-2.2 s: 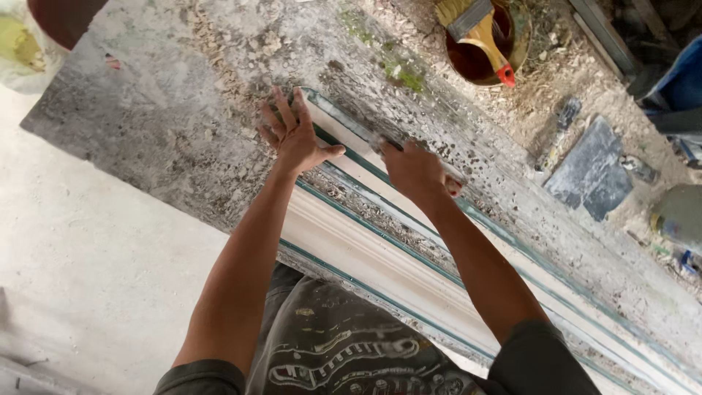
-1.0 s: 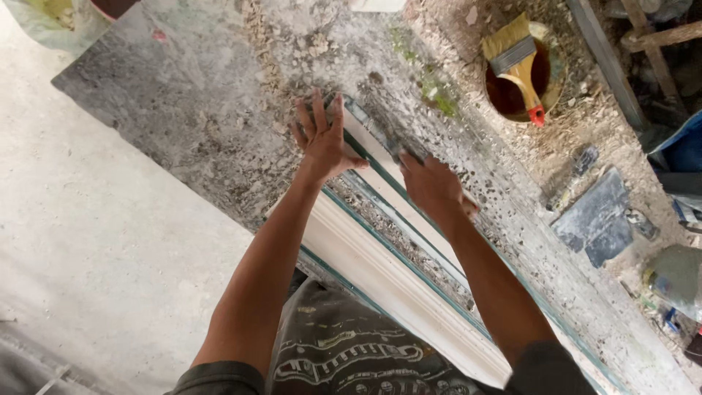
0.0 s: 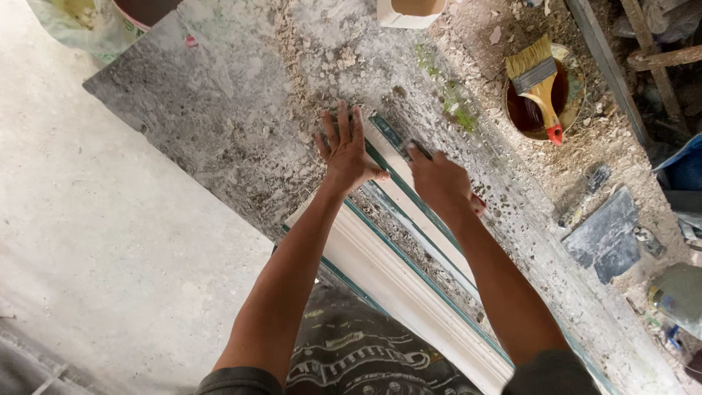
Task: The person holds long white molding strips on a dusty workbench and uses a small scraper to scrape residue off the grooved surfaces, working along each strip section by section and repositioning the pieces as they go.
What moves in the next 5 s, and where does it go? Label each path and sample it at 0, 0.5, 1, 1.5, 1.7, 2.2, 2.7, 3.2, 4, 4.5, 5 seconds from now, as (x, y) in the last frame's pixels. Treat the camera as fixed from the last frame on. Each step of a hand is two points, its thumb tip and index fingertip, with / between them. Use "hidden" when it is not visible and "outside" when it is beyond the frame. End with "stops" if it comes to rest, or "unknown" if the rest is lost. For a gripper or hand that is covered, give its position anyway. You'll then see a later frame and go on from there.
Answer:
small metal scraper with red-tipped handle: (437, 171) (420, 157) (422, 156) (485, 237) (479, 243) (486, 256) (441, 347) (390, 355) (313, 222) (305, 220) (311, 219)
left hand: (389, 179)/(353, 105) (390, 180)/(350, 107) (391, 181)/(351, 109) (393, 187)/(382, 122) (396, 184)/(360, 110) (373, 182)/(411, 167) (292, 110)/(271, 126) (286, 204)/(278, 194) (329, 154)/(324, 135) (351, 184)/(345, 170) (350, 187)/(345, 171)
right hand: (407, 162)/(405, 144) (388, 144)/(389, 128) (393, 151)/(395, 133) (464, 232)/(464, 214) (455, 226)/(457, 211) (465, 247)/(467, 230) (443, 344)/(435, 337) (388, 353)/(390, 351) (309, 210)/(326, 199) (300, 207)/(317, 191) (306, 209)/(321, 187)

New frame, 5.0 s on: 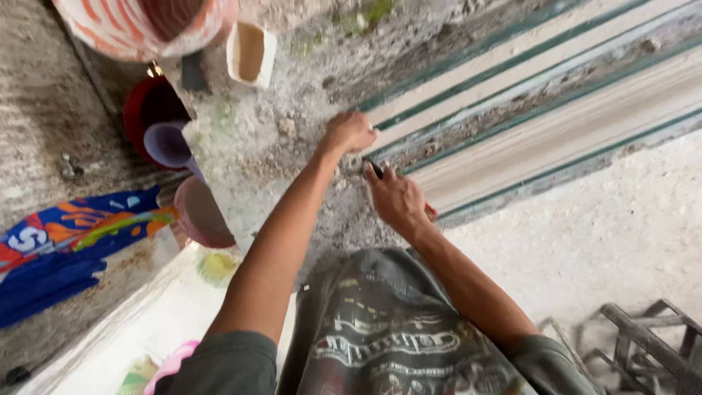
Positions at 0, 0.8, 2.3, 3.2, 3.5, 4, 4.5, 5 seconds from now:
small metal scraper with red-tipped handle: (393, 184) (373, 187) (382, 176) (392, 174) (401, 188) (373, 180) (375, 187) (391, 163)
left hand: (379, 134)/(365, 132) (370, 144)/(363, 149) (348, 152)/(342, 160) (355, 168)/(361, 173) (376, 153)/(368, 166) (374, 136)/(369, 137) (380, 139)/(375, 135) (372, 185)/(368, 188)
right hand: (381, 186)/(368, 164) (360, 188)/(356, 167) (363, 170)/(366, 156) (372, 153)/(378, 135) (385, 174)/(384, 156) (349, 173)/(355, 155) (353, 181)/(358, 164) (371, 160)/(370, 146)

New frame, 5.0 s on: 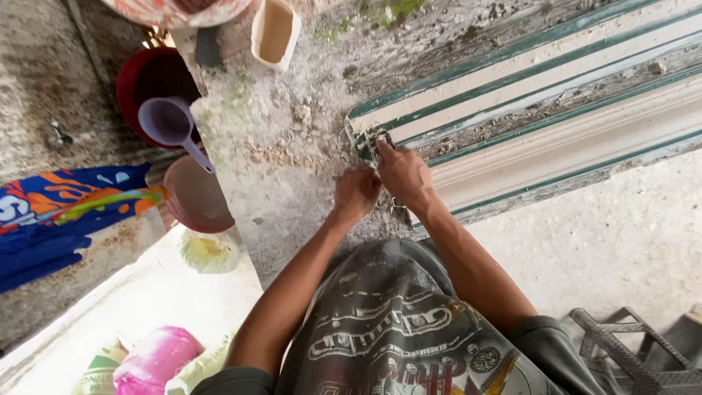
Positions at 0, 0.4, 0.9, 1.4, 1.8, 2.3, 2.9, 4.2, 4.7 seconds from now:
small metal scraper with red-tipped handle: (398, 160) (389, 166) (380, 167) (377, 171) (374, 161) (375, 166) (371, 163) (414, 168) (388, 162)
left hand: (376, 180)/(371, 183) (350, 160)/(344, 161) (364, 124)/(356, 133) (380, 115)/(372, 118) (378, 120)/(368, 124) (376, 119)/(369, 117) (375, 119)/(368, 122) (384, 123)/(373, 137) (398, 113)/(383, 116)
right hand: (379, 156)/(379, 141) (369, 157)/(371, 141) (360, 162)/(360, 152) (356, 161)/(357, 146) (357, 157)/(360, 143) (352, 155)/(357, 138) (357, 159)/(356, 138) (395, 167)/(390, 153) (370, 149)/(370, 132)

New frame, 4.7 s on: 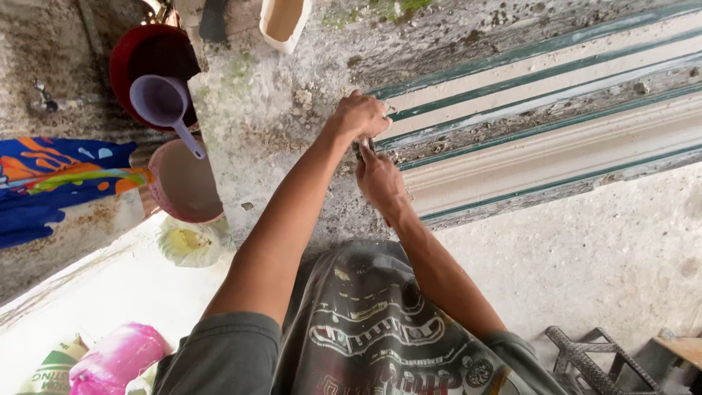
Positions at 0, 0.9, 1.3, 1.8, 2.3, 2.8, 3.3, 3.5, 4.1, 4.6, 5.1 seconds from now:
small metal scraper with red-tipped handle: (374, 170) (371, 169) (379, 200) (368, 194) (377, 205) (364, 193) (391, 167) (380, 151) (416, 194) (496, 118) (454, 143)
left hand: (387, 123)/(373, 125) (391, 122)/(376, 120) (394, 120)/(380, 121) (320, 95)/(322, 96) (309, 159)/(289, 142) (312, 156)/(289, 131) (315, 161)/(294, 132) (312, 158)/(291, 131) (313, 167)/(293, 137) (310, 172)/(292, 142) (310, 174)/(293, 144)
right hand: (357, 156)/(358, 139) (356, 151)/(357, 136) (358, 193)/(360, 163) (346, 183)/(350, 153) (363, 185)/(365, 152) (346, 174)/(348, 139) (374, 151)/(378, 128) (364, 137)/(367, 126) (407, 190)/(403, 156) (480, 127)/(464, 122) (437, 146)/(430, 143)

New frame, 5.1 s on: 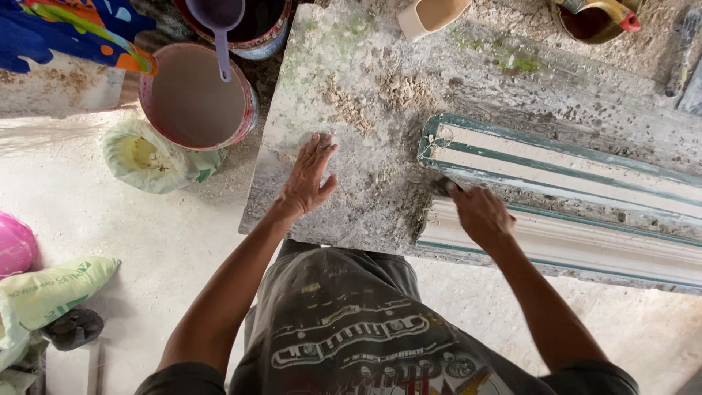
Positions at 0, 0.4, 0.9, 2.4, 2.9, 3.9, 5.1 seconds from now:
small metal scraper with red-tipped handle: (467, 200) (385, 217) (280, 194) (395, 253) (466, 307) (638, 366) outside
left hand: (343, 167)/(339, 132) (313, 148)/(310, 125) (211, 173)/(232, 169) (176, 195)/(153, 186) (466, 187)/(465, 164) (683, 321)/(688, 310) outside
right hand: (453, 196)/(446, 190) (375, 226)/(375, 206) (279, 206)/(275, 194) (389, 260)/(399, 266) (458, 314)/(459, 317) (633, 369)/(627, 374) outside

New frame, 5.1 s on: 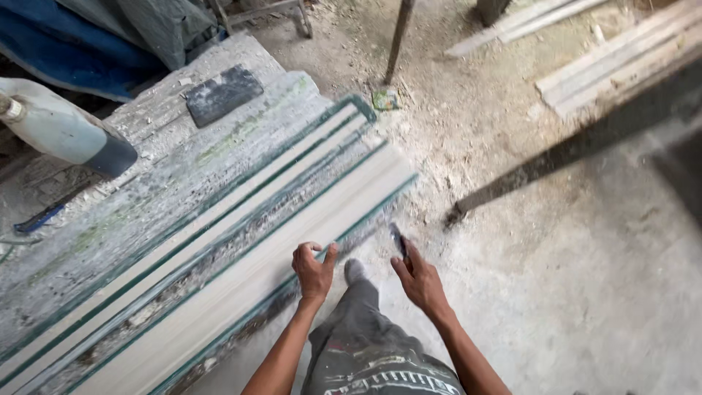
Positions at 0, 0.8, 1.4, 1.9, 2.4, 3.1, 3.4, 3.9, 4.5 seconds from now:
small metal scraper with red-tipped handle: (404, 250) (385, 138) (355, 123) (336, 124) (325, 128) (333, 121) (332, 122) (356, 103) (325, 129)
left hand: (335, 247)/(318, 250) (327, 181)/(305, 181) (333, 165)/(308, 165) (325, 167)/(299, 167) (307, 174)/(281, 174) (298, 180)/(271, 182) stops
right hand: (396, 263)/(405, 241) (379, 142)/(366, 138) (367, 122)/(345, 129) (341, 132)/(330, 135) (329, 135)/(318, 138) (330, 132)/(316, 136) (330, 130)/(319, 134) (352, 117)/(337, 122) (335, 131)/(324, 134)

